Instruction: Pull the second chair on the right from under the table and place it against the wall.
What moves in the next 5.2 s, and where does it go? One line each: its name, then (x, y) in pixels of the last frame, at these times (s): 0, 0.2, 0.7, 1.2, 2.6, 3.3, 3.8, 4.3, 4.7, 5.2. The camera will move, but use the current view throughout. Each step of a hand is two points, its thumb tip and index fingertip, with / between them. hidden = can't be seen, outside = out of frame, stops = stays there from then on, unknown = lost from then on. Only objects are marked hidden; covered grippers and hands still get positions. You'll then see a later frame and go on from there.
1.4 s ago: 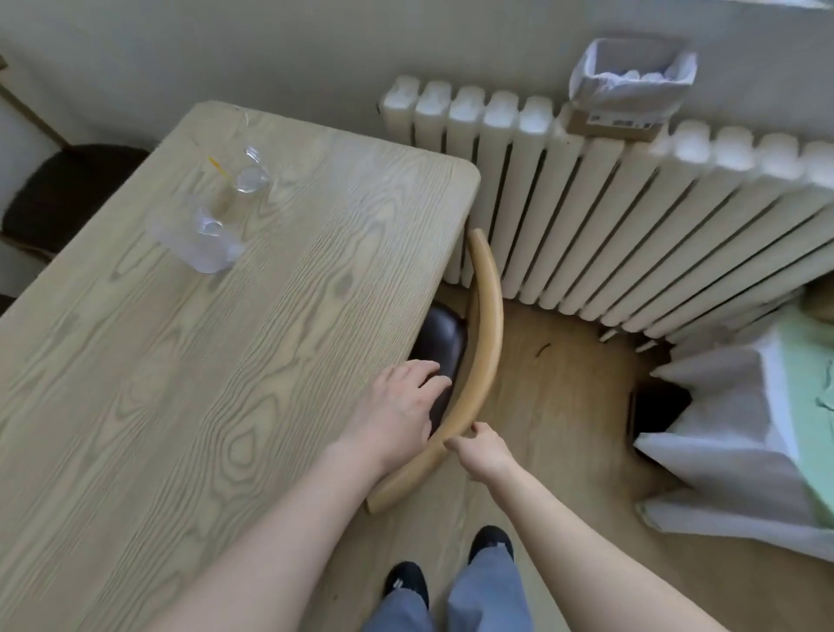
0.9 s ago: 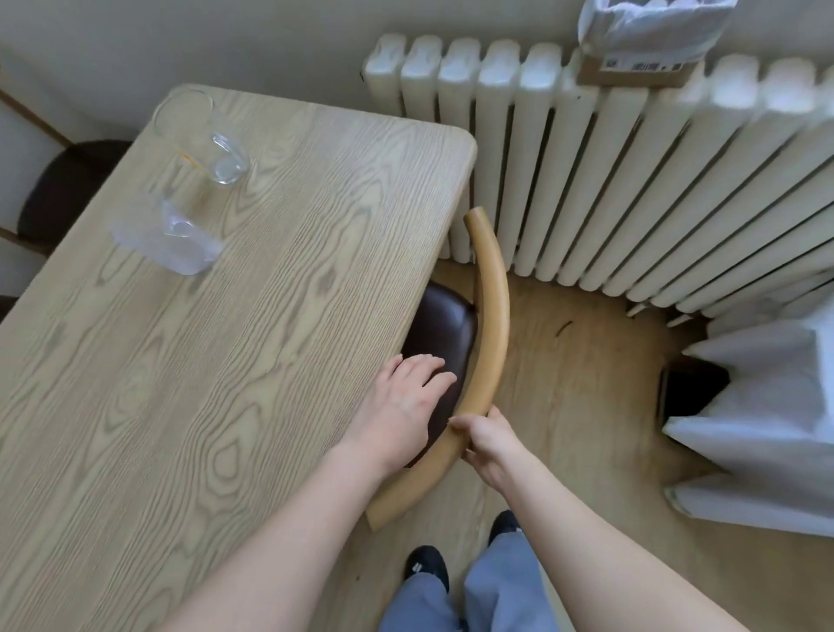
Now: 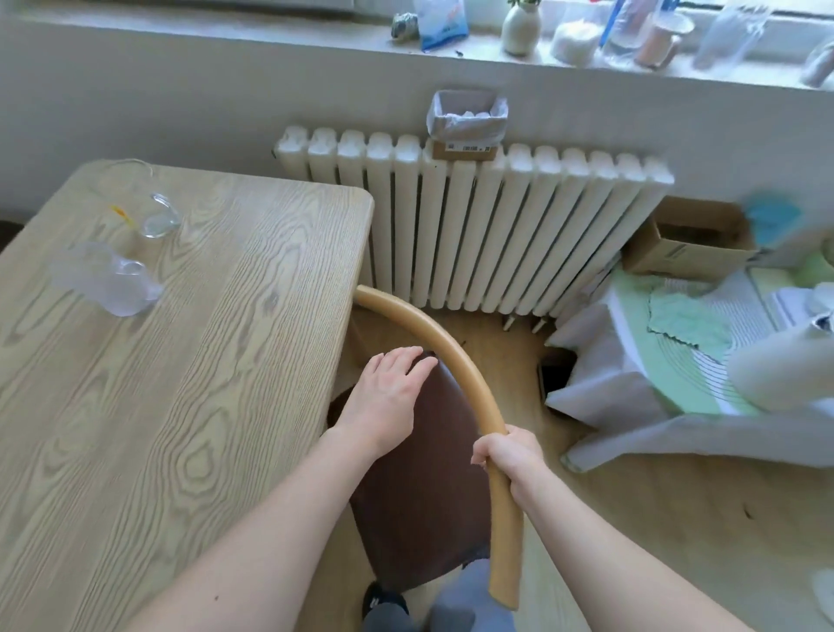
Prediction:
wooden chair with dark brown seat: (427, 459) (465, 499) outside outside hidden hidden hidden hidden hidden hidden
left hand: (398, 385)/(431, 344) (417, 403)/(456, 358) (535, 563)/(552, 555) outside unknown
right hand: (473, 460)/(475, 445) (518, 504)/(524, 475) outside outside unknown

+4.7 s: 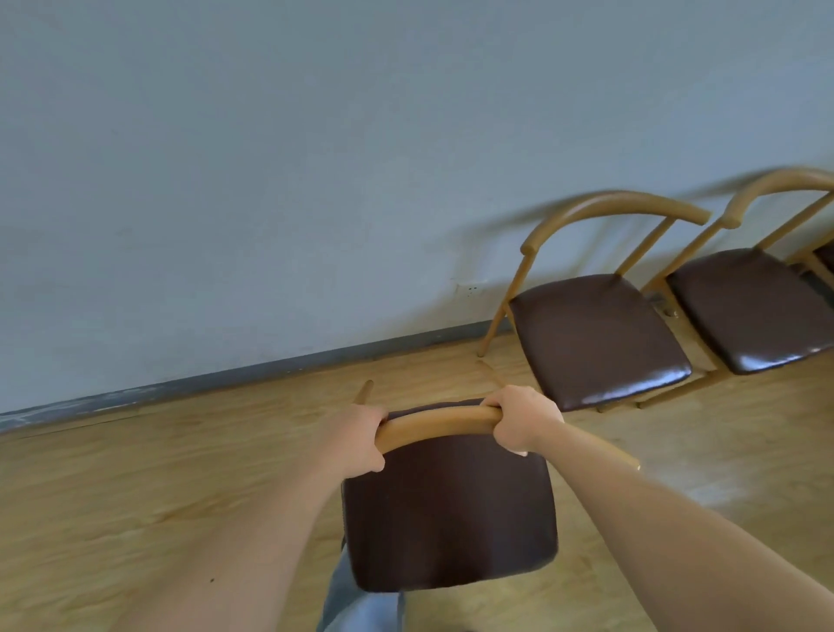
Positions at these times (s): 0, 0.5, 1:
wooden chair with dark brown seat: (448, 490) (414, 365) (422, 317)
left hand: (376, 460)/(390, 431) (354, 322)/(361, 309) (369, 269)/(369, 256)
right hand: (510, 430)/(475, 424) (460, 302)/(446, 300) (457, 252)/(444, 237)

